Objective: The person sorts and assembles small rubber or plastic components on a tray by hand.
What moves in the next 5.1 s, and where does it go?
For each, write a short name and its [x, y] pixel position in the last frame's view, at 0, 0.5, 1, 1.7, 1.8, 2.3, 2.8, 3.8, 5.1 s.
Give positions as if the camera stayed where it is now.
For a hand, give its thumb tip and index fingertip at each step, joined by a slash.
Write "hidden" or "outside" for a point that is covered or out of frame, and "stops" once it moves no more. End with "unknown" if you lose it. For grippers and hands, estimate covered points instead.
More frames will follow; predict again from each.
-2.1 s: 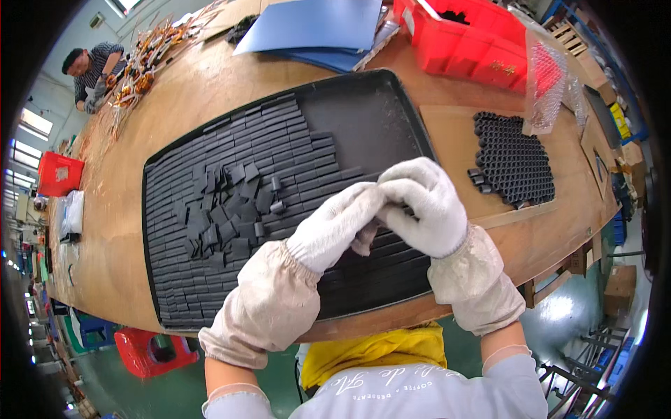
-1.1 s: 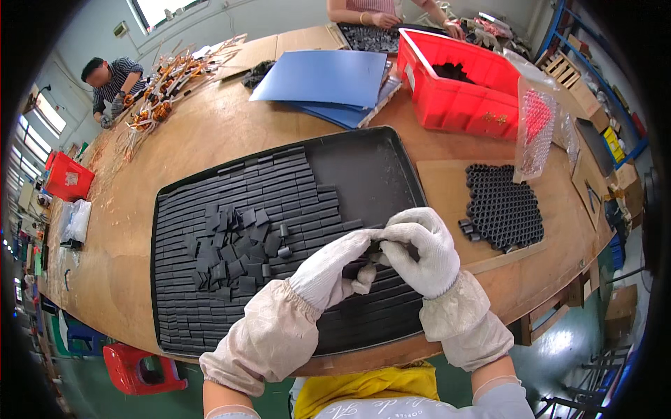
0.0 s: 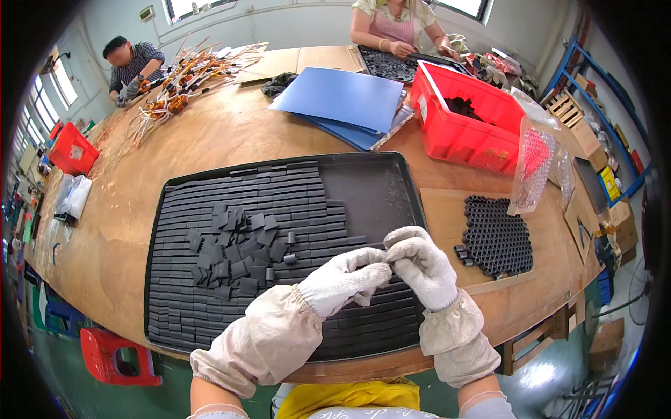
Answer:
small dark cylindrical core: [469, 263] [469, 263] [469, 263] [469, 263] [469, 263] [469, 263] [469, 263] [469, 263] [409, 296]
black rubber sleeve: [388, 261] [396, 260] [408, 286] [416, 288] [416, 293] [412, 296] [413, 301] [401, 292] [400, 295]
left hand: [386, 269]/[391, 262] [388, 264]/[393, 260] [405, 286]/[407, 283] [401, 282]/[411, 281] [397, 279]/[409, 284] [407, 300]/[413, 297] [405, 307]/[408, 299] [393, 298]/[392, 288] [396, 303]/[397, 292]
right hand: [397, 265]/[389, 258] [449, 256]/[450, 245] [405, 300]/[412, 275] [430, 298]/[432, 284] [429, 299]/[431, 288] [417, 302]/[417, 297] [420, 307]/[420, 298] [477, 275]/[481, 268] [419, 300]/[415, 291]

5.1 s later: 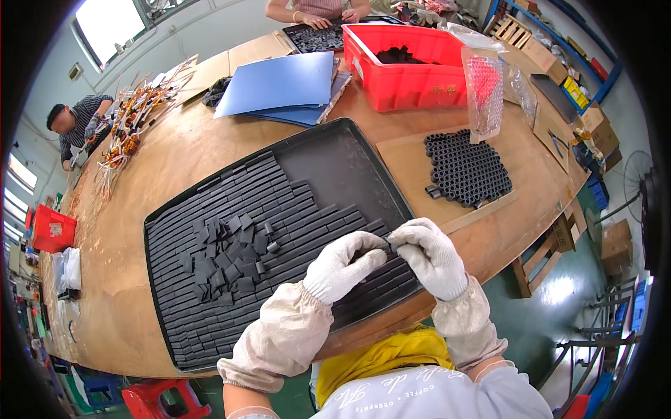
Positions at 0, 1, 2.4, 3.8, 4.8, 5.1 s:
left hand: [383, 256]/[382, 246] [377, 253]/[378, 243] [323, 164]/[324, 164] [410, 262]/[421, 243] [367, 218]/[382, 211] [380, 226]/[386, 213]
right hand: [403, 247]/[396, 240] [392, 247]/[391, 240] [439, 240]/[440, 223] [409, 263]/[398, 239] [440, 213]/[437, 201] [445, 212]/[437, 196]

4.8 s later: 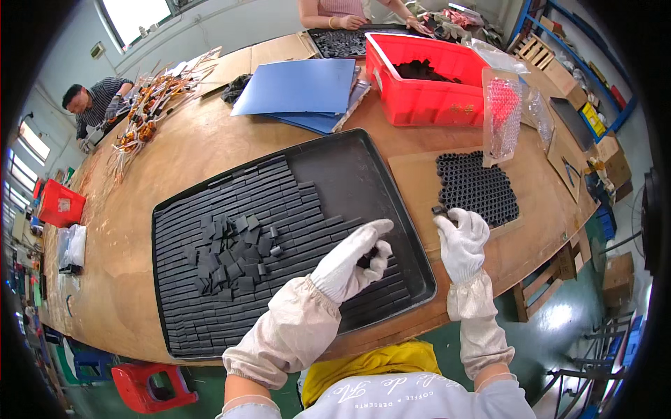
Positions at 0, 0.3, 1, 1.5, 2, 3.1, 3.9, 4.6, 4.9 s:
small dark cylindrical core: [442, 215] [442, 212] [405, 247] hidden hidden [440, 254] [389, 230] [383, 240] [376, 229]
black rubber sleeve: hidden hidden [396, 239] [397, 243] [399, 248] hidden [380, 237] [381, 241] [376, 231]
left hand: [371, 232]/[386, 226] [382, 241]/[390, 228] [385, 242]/[394, 231] [391, 247]/[381, 244] [388, 238]/[397, 243] [294, 190]/[322, 188] [375, 246]/[375, 239] [379, 248]/[380, 237] [365, 231]/[369, 220]
right hand: [444, 233]/[442, 221] [449, 232]/[443, 215] [409, 257]/[410, 239] [391, 265]/[389, 245] [412, 253]/[413, 243] [429, 257]/[438, 246] [394, 230]/[400, 221] [393, 249]/[391, 237] [392, 237]/[384, 222]

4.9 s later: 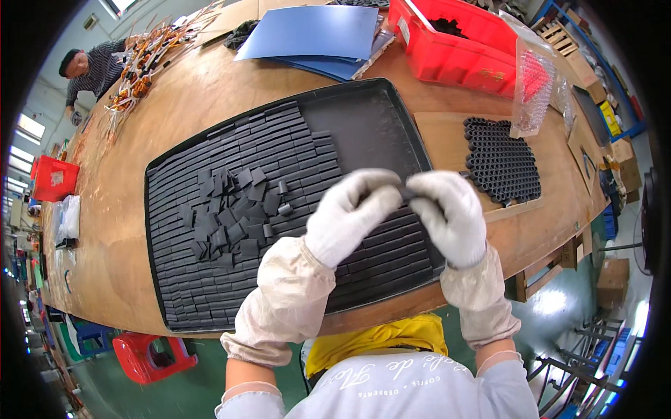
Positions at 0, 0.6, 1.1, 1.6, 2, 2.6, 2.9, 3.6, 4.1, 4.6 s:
small dark cylindrical core: [406, 194] [349, 168] hidden hidden hidden hidden hidden hidden hidden hidden
small dark cylindrical core: [463, 175] [463, 175] [463, 175] [463, 175] [463, 175] [463, 175] [476, 164] hidden hidden hidden
black rubber sleeve: [404, 195] [349, 168] hidden hidden hidden hidden hidden hidden hidden hidden
black rubber sleeve: hidden hidden hidden [405, 204] [413, 210] [404, 210] hidden hidden hidden [424, 228]
left hand: [393, 194]/[396, 182] [306, 150]/[333, 145] [342, 160]/[381, 175] [390, 198]/[404, 201] [399, 216]/[403, 211] [393, 209]/[397, 214] [385, 186]/[391, 187] [399, 203]/[402, 206] [416, 233]/[419, 219] [421, 241]/[427, 223]
right hand: [420, 204]/[416, 186] [374, 171]/[355, 163] [374, 208]/[366, 188] [410, 207]/[409, 196] [426, 218]/[426, 206] [472, 187]/[467, 172] [473, 174]/[477, 162] [447, 245]/[446, 235] [429, 239]/[423, 226] [435, 235]/[432, 220]

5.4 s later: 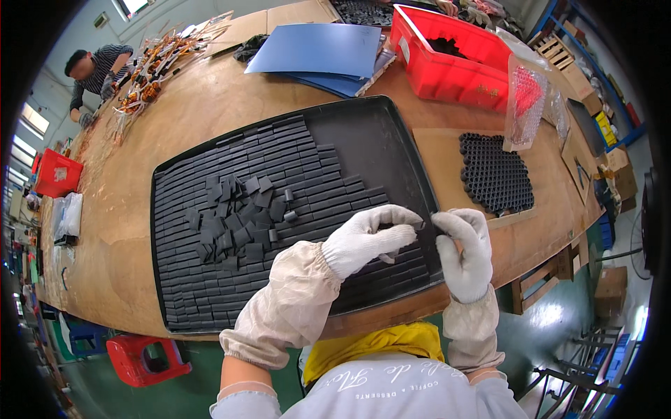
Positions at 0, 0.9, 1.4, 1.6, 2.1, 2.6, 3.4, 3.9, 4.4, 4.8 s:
small dark cylindrical core: hidden [431, 231] [420, 234] [420, 236] [407, 162] hidden hidden hidden hidden hidden
black rubber sleeve: [418, 225] [419, 232] [416, 233] [416, 236] [411, 161] hidden hidden hidden hidden hidden
left hand: [412, 231]/[417, 225] [416, 242]/[420, 229] [413, 240]/[415, 230] [414, 242]/[416, 231] [424, 232]/[429, 226] [415, 217]/[426, 219] [372, 186]/[405, 204] [376, 193]/[413, 217] [403, 227]/[417, 219] [405, 236]/[419, 232]
right hand: [438, 241]/[435, 224] [433, 237]/[435, 225] [423, 243]/[427, 235] [423, 246]/[426, 237] [420, 170]/[418, 151] [341, 138]/[325, 134] [397, 241]/[394, 226] [397, 255]/[394, 237] [412, 240]/[416, 227] [424, 240]/[429, 232]

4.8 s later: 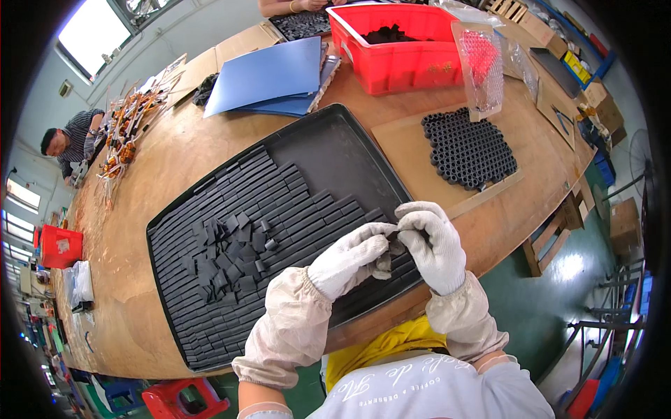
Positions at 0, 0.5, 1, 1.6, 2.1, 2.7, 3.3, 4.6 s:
small dark cylindrical core: hidden hidden [458, 179] [392, 217] [388, 227] [279, 152] hidden hidden
black rubber sleeve: [393, 238] [395, 236] [388, 228] [382, 223] [386, 228] [279, 152] hidden hidden
left hand: [379, 237]/[396, 229] [383, 230]/[395, 238] [374, 227]/[386, 232] [377, 229]/[379, 220] [381, 235]/[381, 223] [277, 155]/[273, 150] [302, 162]/[299, 150] [398, 228]/[401, 199]
right hand: [403, 235]/[405, 227] [424, 212]/[425, 200] [456, 184]/[459, 176] [400, 224]/[403, 214] [400, 233]/[399, 224] [433, 229]/[428, 225] [453, 212]/[449, 204] [483, 183]/[489, 171]

